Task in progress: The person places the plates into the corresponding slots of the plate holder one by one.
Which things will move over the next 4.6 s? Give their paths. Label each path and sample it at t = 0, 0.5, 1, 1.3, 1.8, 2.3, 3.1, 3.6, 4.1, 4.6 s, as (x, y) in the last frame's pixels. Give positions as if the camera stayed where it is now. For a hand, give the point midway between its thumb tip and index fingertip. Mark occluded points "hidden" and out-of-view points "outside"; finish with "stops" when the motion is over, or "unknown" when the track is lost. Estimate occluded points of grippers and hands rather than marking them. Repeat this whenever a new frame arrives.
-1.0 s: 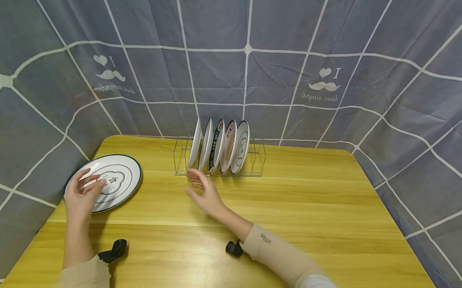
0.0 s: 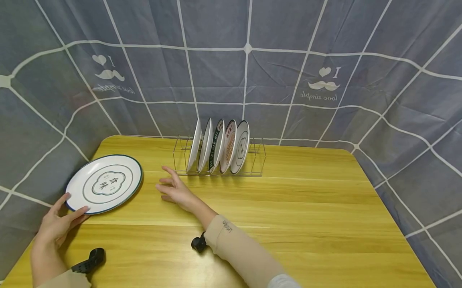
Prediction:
large white plate with blue rim: (105, 184) (119, 189) (125, 179) (132, 164) (165, 145) (224, 130) (287, 131) (266, 138) (253, 142) (253, 143)
left hand: (74, 200) (87, 201) (91, 192) (98, 181) (132, 162) (167, 148) (176, 152) stops
right hand: (156, 176) (153, 183) (149, 180) (153, 167) (186, 151) (245, 138) (300, 138) (268, 143) (248, 150) (248, 152)

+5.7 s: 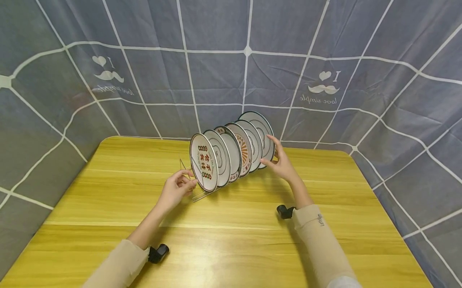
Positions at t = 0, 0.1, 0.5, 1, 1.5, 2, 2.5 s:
large white plate with blue rim: (260, 137) (258, 135) (258, 134) (258, 135) (258, 135) (256, 133) (248, 127)
wire plate rack with small plates: (227, 160) (228, 162) (230, 163) (230, 164) (230, 164) (232, 165) (236, 165)
left hand: (193, 180) (198, 185) (202, 187) (187, 165) (191, 169) (195, 175) (210, 187)
right hand: (262, 148) (264, 146) (267, 144) (239, 166) (203, 182) (207, 187) (231, 196)

